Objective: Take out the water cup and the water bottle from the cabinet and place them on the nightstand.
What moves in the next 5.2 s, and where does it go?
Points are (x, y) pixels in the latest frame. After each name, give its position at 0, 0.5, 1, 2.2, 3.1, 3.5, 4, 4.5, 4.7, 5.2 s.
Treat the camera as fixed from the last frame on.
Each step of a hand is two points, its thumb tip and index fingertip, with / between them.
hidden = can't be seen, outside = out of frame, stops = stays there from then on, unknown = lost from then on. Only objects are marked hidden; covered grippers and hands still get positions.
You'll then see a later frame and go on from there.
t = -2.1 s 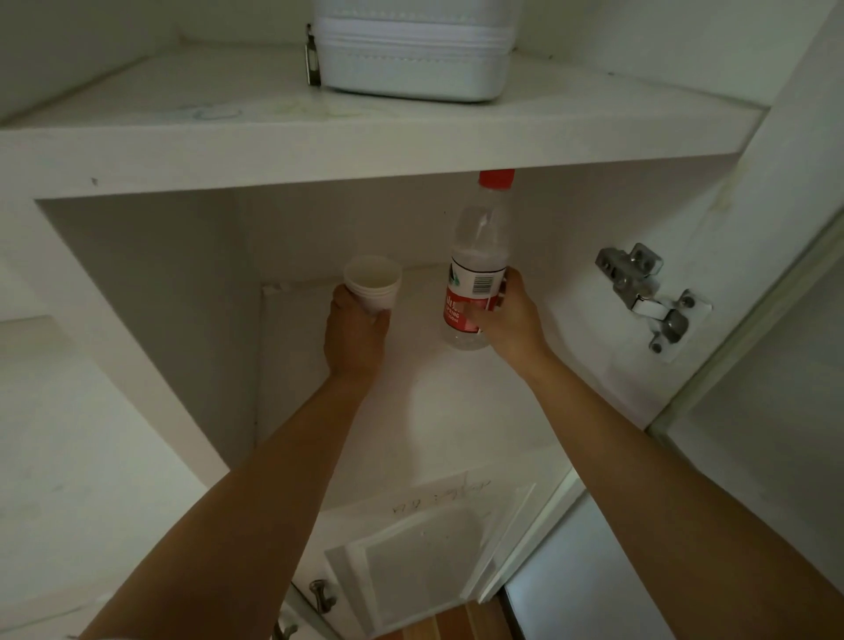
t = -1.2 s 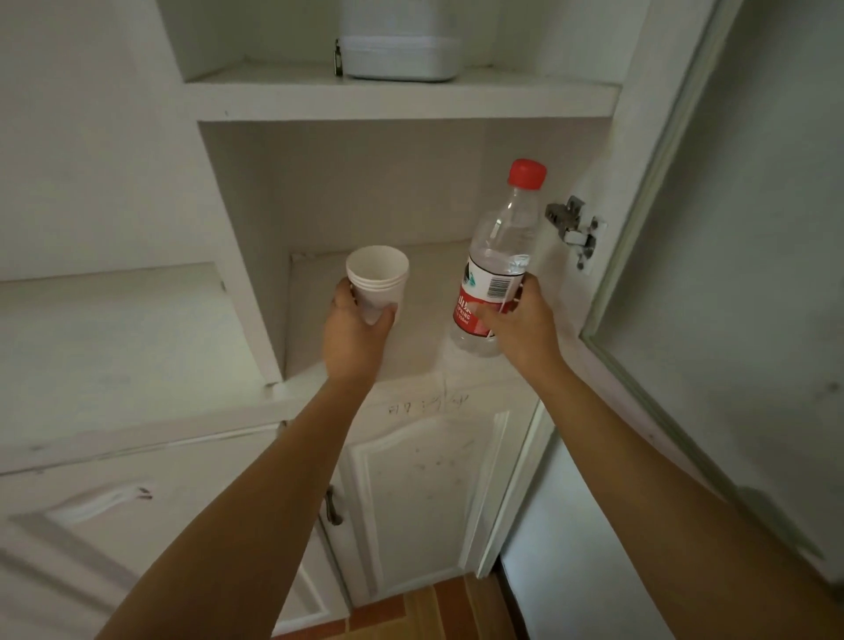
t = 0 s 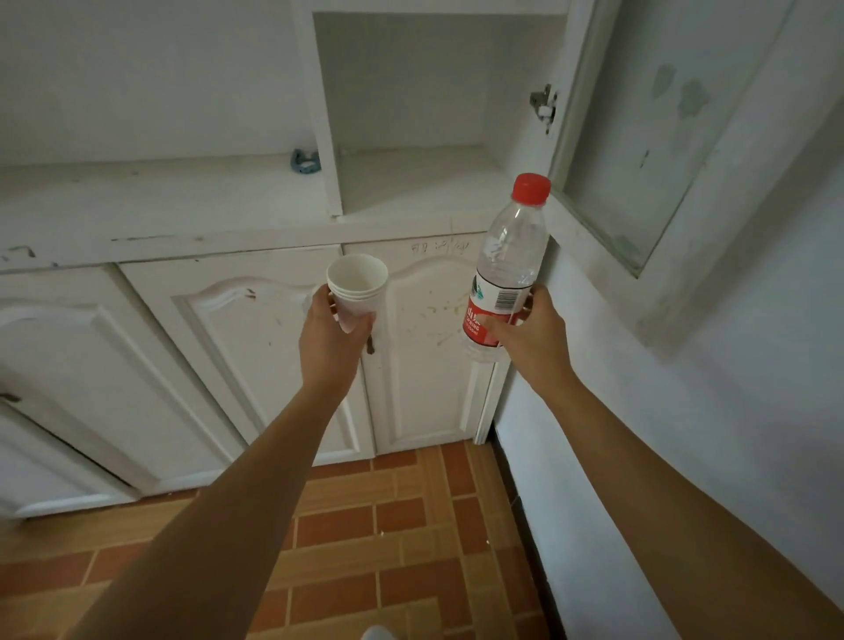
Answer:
white paper cup: (357, 288) (283, 372) outside hidden hidden hidden hidden hidden hidden hidden
water bottle with red cap: (506, 271) (449, 319) (175, 539) hidden hidden hidden hidden hidden hidden hidden
left hand: (371, 313)/(334, 284) (307, 395)/(252, 374) outside unknown
right hand: (479, 316)/(510, 281) (436, 381)/(456, 329) (190, 639)/(203, 529) unknown

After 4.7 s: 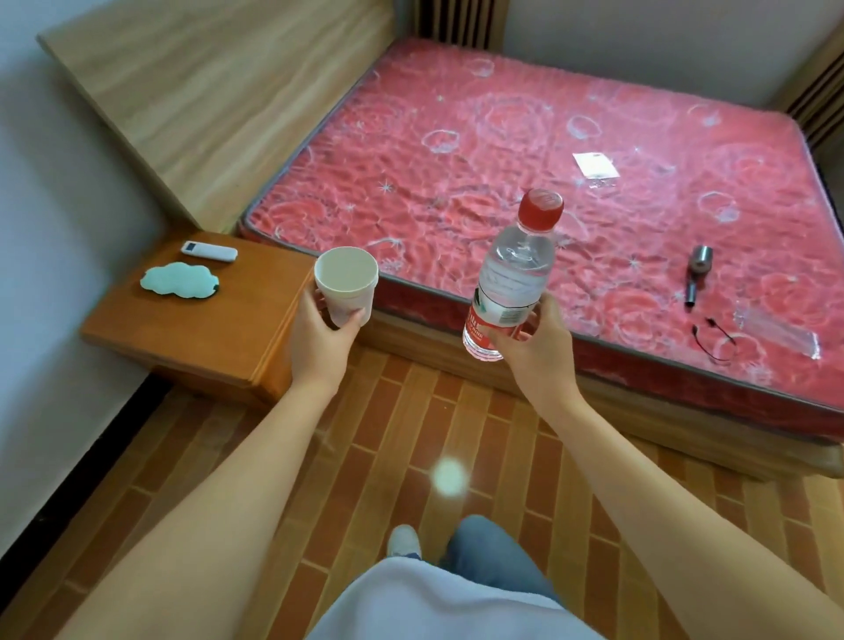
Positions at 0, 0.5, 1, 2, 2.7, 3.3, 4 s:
white paper cup: (347, 282) (308, 176) (217, 146) (110, 188) (215, 270) (230, 282) (229, 283)
water bottle with red cap: (512, 277) (439, 179) (335, 135) (216, 163) (247, 235) (256, 251) (259, 258)
left hand: (363, 306)/(318, 277) (327, 194)/(285, 183) (240, 159)/(199, 156) (142, 190)/(100, 201) (232, 267)/(205, 281) (247, 281)/(218, 290) (236, 289)/(203, 300)
right hand: (481, 325)/(513, 287) (424, 196)/(442, 164) (330, 142)/(337, 114) (206, 160)/(209, 137) (245, 241)/(247, 221) (251, 255)/(253, 234) (255, 239)/(249, 224)

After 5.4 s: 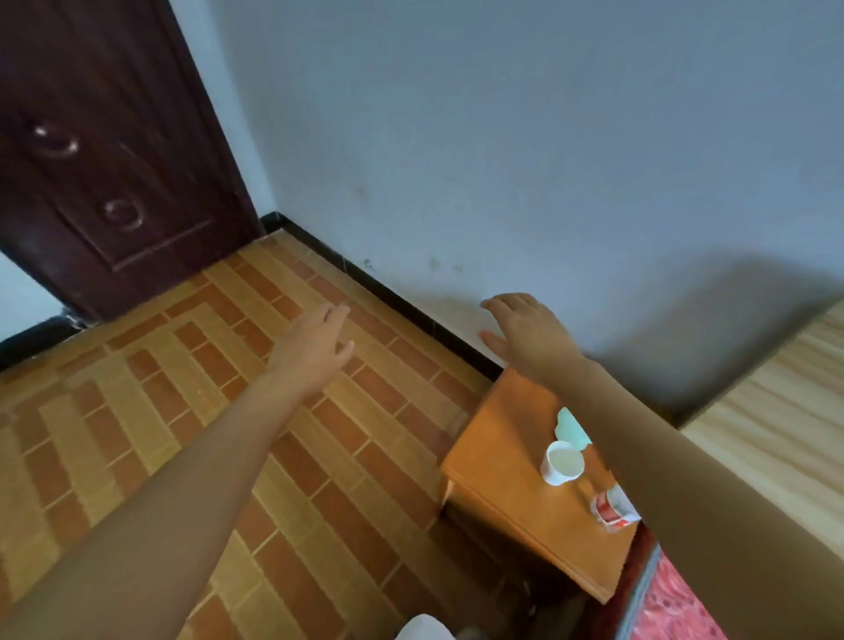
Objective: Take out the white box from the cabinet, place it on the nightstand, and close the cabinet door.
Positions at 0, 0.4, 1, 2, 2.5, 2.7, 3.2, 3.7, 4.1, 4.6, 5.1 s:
left hand: (354, 336)/(348, 300) (83, 422)/(60, 385) outside outside outside outside outside outside outside outside outside
right hand: (479, 328)/(482, 300) (234, 364)/(234, 329) (7, 426)/outside outside outside outside outside outside outside outside outside

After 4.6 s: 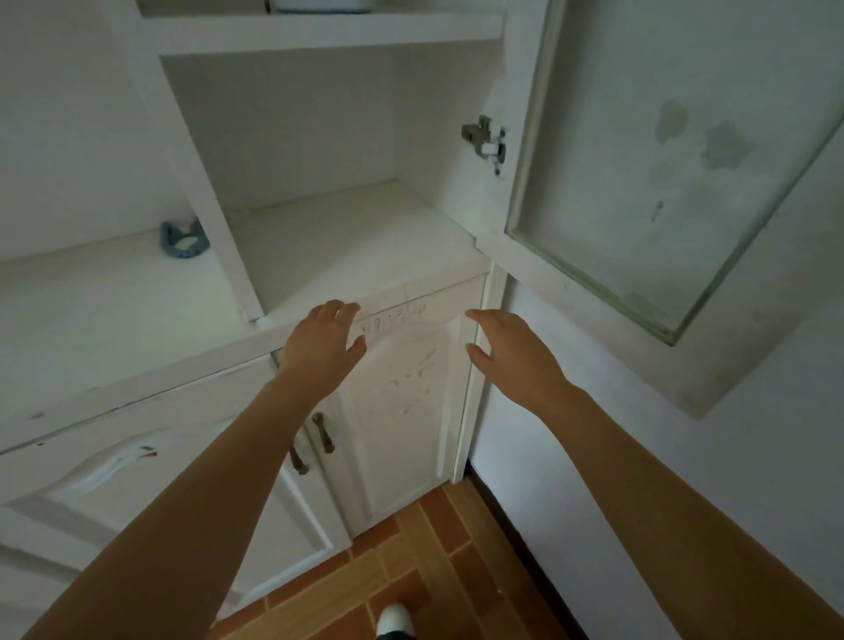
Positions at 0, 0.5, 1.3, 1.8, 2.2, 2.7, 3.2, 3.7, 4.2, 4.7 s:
white zippered box: (320, 5) (320, 5) (320, 5) (320, 5) (320, 5) outside outside outside (415, 14) (398, 171)
left hand: (363, 333)/(355, 302) (360, 297)/(342, 273) (339, 220)/(322, 187) (291, 71)/(266, 10) (284, 52)/(261, 30) (282, 39)/(259, 20) (279, 42)/(259, 22) (283, 51)/(260, 25) (283, 106)/(266, 25) (324, 241)/(321, 192)
right hand: (469, 339)/(467, 305) (422, 284)/(422, 258) (418, 205)/(414, 170) (391, 41)/outside outside outside outside outside (404, 8)/outside (386, 190)/(437, 123)

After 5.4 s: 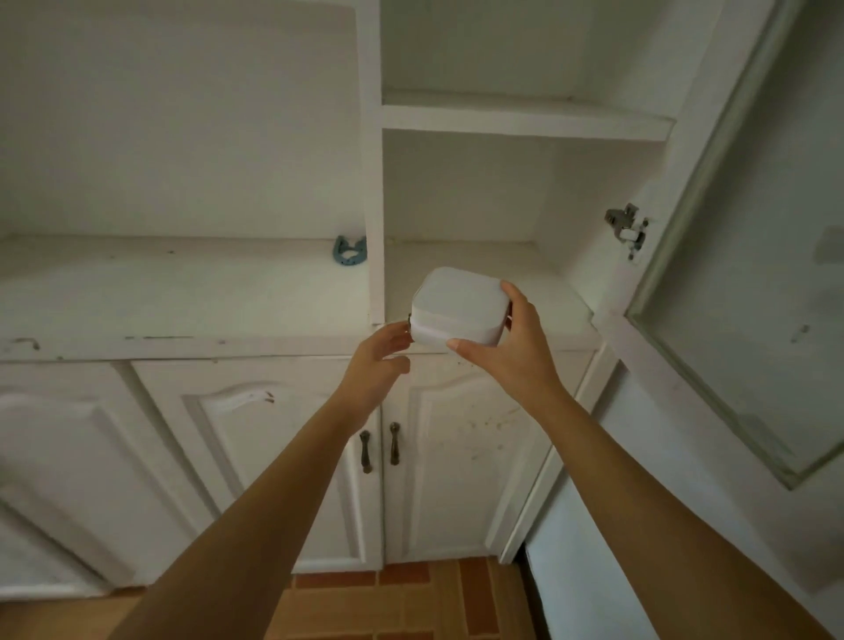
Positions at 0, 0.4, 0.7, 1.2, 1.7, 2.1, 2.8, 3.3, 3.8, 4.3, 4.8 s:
white zippered box: (459, 309) (312, 428) outside hidden hidden hidden hidden hidden hidden hidden hidden
left hand: (401, 370)/(417, 325) (259, 515)/(277, 462) outside unknown
right hand: (447, 341)/(499, 279) (309, 481)/(349, 366) outside/(33, 521) unknown

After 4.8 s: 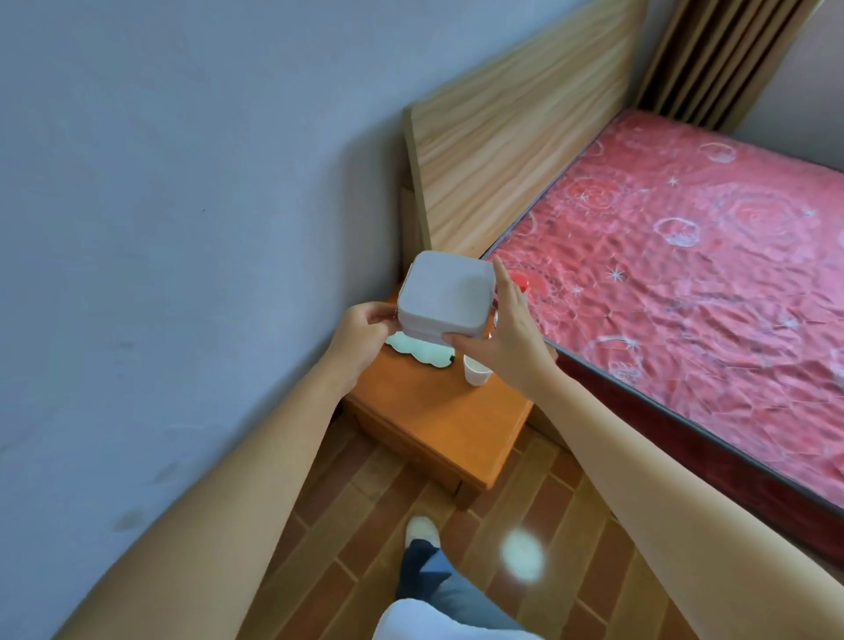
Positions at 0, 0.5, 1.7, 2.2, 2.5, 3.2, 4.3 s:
white zippered box: (447, 297) (433, 241) (407, 376) (400, 369) (397, 363) (385, 349) hidden
left hand: (398, 317)/(406, 305) (393, 258)/(403, 255) (379, 374)/(388, 374) (371, 368)/(381, 365) (371, 366)/(380, 365) (375, 315)/(381, 305) outside
right hand: (443, 333)/(494, 254) (422, 274)/(476, 218) (392, 394)/(437, 367) (387, 380)/(424, 358) (385, 379)/(424, 357) (433, 357)/(447, 338) outside

